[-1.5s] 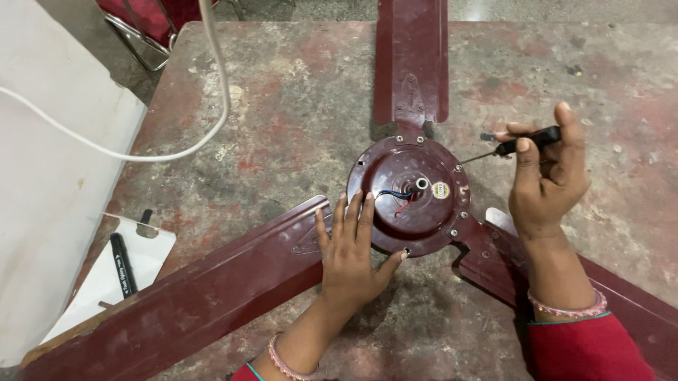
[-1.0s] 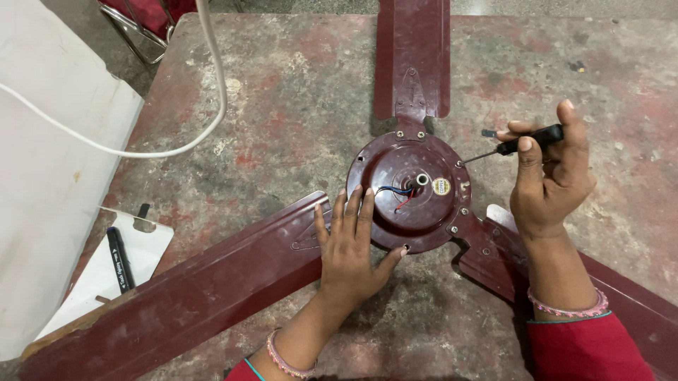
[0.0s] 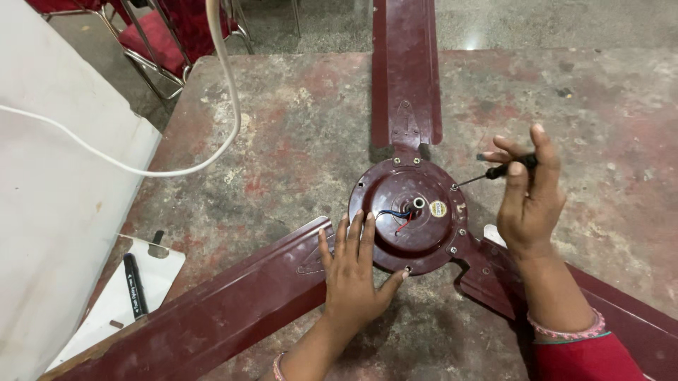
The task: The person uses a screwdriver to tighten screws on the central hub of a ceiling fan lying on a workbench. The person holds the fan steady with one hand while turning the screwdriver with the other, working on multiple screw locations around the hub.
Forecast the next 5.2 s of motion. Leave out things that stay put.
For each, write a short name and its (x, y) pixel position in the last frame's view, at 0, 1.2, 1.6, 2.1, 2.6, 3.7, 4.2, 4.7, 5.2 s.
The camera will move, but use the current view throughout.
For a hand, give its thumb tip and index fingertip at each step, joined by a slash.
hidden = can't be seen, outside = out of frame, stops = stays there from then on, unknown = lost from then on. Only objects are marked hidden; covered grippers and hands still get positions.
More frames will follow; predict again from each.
black-handled screwdriver: (506, 168) (503, 174) (519, 148) (481, 140) (474, 139) (471, 134) stops
left hand: (406, 271)/(368, 215) (488, 215)/(472, 154) (529, 160)/(539, 129) (509, 150)/(486, 132) (495, 152)/(478, 92) (503, 142)/(509, 94) (496, 135)/(500, 105) (493, 135)/(505, 103) (496, 137)/(501, 94)
right hand: (519, 161)/(539, 130) (484, 174)/(544, 144) (487, 165)/(549, 129) (470, 170)/(475, 155) (461, 173)/(471, 148) (455, 177)/(456, 165) (456, 175)/(458, 160) (454, 174)/(456, 160) (456, 176)/(459, 166)

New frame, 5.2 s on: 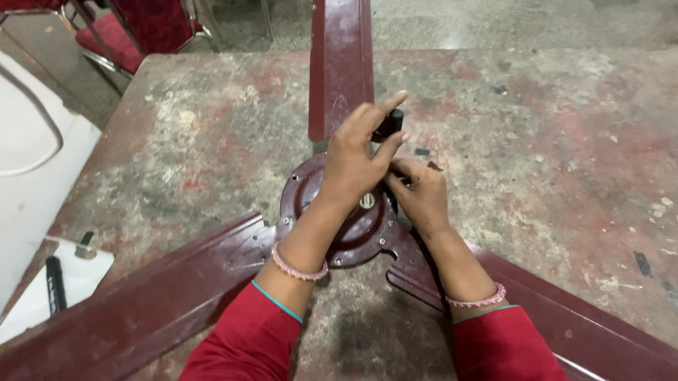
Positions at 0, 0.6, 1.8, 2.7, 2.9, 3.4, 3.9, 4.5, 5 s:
black-handled screwdriver: (390, 127) (396, 129) (387, 134) (394, 131) (395, 134) (389, 136) (401, 133) (403, 141) (405, 148)
left hand: (407, 134)/(404, 89) (401, 137)/(408, 95) (402, 138)/(388, 94) (400, 135)/(376, 114) (401, 141)/(387, 118) (400, 140)/(389, 120) (403, 139)/(395, 115) (413, 147)/(397, 127) (417, 155)/(395, 134)
right hand: (384, 173)/(387, 163) (387, 176)/(390, 164) (385, 177)/(388, 166) (390, 175)/(390, 164) (391, 177)/(391, 166) (387, 183)/(393, 173) (388, 181)/(394, 164) (391, 180)/(397, 166) (393, 183)/(399, 174)

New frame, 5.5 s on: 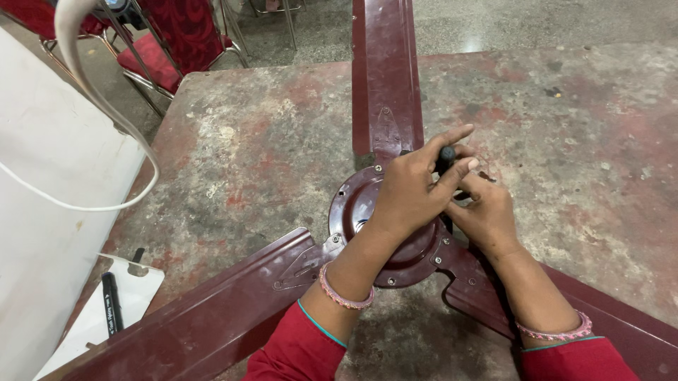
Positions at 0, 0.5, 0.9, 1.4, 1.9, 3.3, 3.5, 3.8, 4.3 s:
black-handled screwdriver: (445, 162) (449, 163) (463, 161) (460, 157) (452, 161) (453, 167) (447, 160) (446, 164) hidden
left hand: (474, 165)/(470, 124) (480, 168)/(468, 126) (481, 171)/(464, 119) (476, 166)/(472, 124) (473, 161)/(476, 118) (479, 166)/(464, 126) (469, 159)/(466, 129) (474, 157)/(457, 107) (455, 157)/(466, 117)

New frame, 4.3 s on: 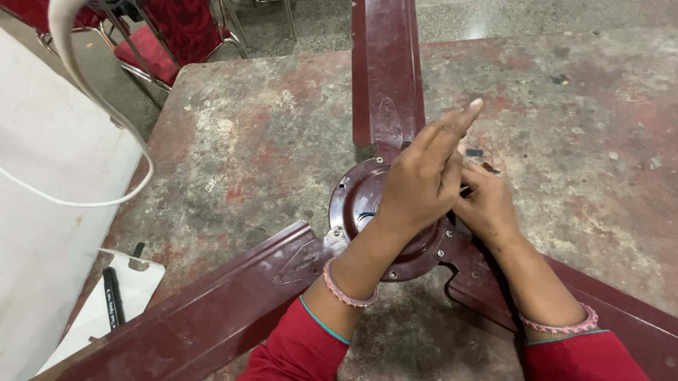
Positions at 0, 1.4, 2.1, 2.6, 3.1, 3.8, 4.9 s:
left hand: (460, 147)/(471, 106) (473, 144)/(447, 99) (471, 144)/(464, 118) (456, 151)/(483, 103) (468, 153)/(488, 104) (471, 148)/(474, 111) (479, 152)/(458, 126)

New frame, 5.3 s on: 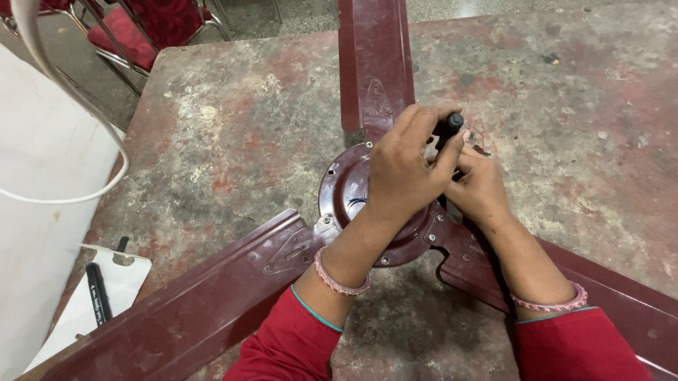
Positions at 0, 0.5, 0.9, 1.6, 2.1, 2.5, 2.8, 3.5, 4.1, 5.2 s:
left hand: (464, 132)/(456, 104) (467, 132)/(457, 107) (459, 136)/(468, 93) (463, 134)/(460, 102) (466, 134)/(463, 106) (471, 133)/(466, 106) (474, 135)/(471, 109) (456, 131)/(465, 98) (461, 131)/(456, 102) (451, 134)/(463, 100)

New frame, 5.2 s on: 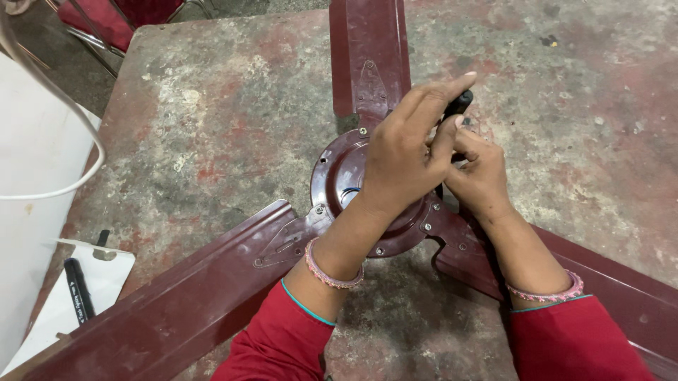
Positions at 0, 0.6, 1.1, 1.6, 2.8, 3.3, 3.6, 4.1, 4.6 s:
left hand: (453, 118)/(468, 80) (458, 117)/(469, 83) (470, 118)/(467, 83) (460, 115)/(466, 70) (457, 113)/(472, 76) (471, 116)/(472, 82) (454, 113)/(466, 81) (440, 113)/(462, 81) (463, 116)/(460, 82)

